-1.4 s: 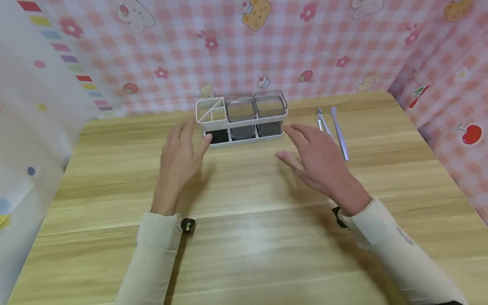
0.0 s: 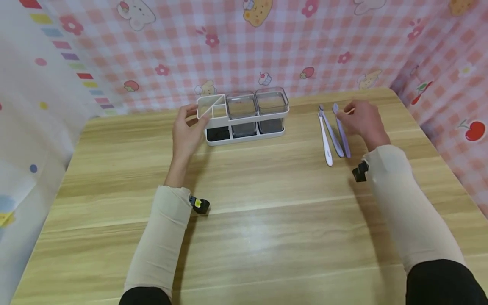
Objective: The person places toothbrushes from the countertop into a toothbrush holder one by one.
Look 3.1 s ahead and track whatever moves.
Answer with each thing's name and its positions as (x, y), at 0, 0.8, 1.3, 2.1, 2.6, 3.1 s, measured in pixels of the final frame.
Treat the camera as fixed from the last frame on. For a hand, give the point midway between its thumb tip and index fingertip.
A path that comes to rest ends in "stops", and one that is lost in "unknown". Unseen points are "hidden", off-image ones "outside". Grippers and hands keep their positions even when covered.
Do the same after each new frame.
purple toothbrush: (342, 130) (342, 132) (345, 133) (348, 107) (347, 93) (337, 71)
right hand: (335, 114) (332, 125) (335, 126) (342, 100) (342, 86) (335, 66)

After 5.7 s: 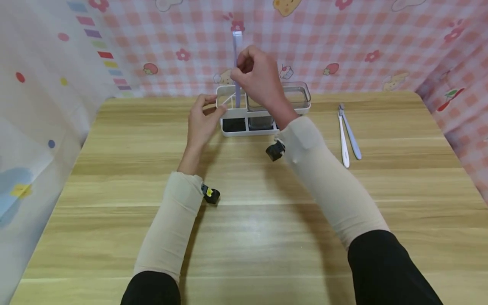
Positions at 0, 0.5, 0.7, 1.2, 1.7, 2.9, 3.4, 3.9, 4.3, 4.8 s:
purple toothbrush: (238, 72) (234, 89) (234, 92) stops
right hand: (237, 72) (233, 87) (230, 91) (231, 92) (234, 89) (287, 66) (331, 67) (347, 83) (346, 98) (341, 110)

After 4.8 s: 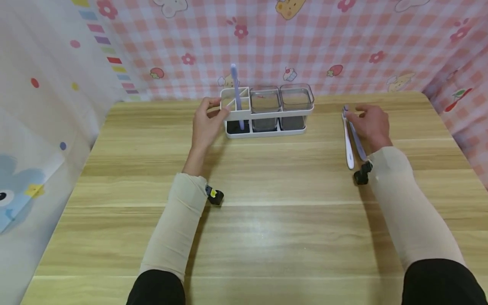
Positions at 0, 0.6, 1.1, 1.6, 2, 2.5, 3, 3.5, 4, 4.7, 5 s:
light blue toothbrush: (355, 134) (355, 134) (360, 129) (363, 126) (365, 121) (369, 111) (370, 97) (372, 85) (370, 74) (357, 55) (350, 48)
right hand: (345, 112) (344, 122) (348, 122) (352, 113) (356, 106) (362, 95) (367, 81) (368, 68) (366, 57) (353, 39) (348, 32)

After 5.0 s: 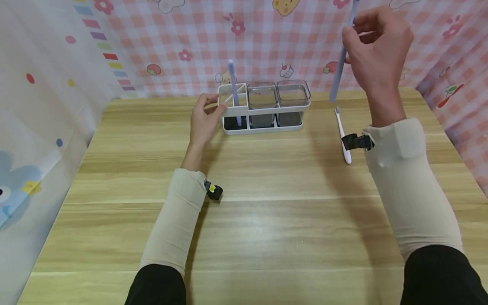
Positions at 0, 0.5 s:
light blue toothbrush: (345, 44) (327, 35)
right hand: (344, 28) (325, 14)

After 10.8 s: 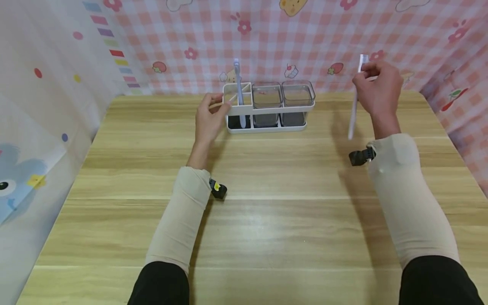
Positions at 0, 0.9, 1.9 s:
white toothbrush: (356, 97) (352, 62) (322, 44)
right hand: (354, 75) (356, 40) (329, 19)

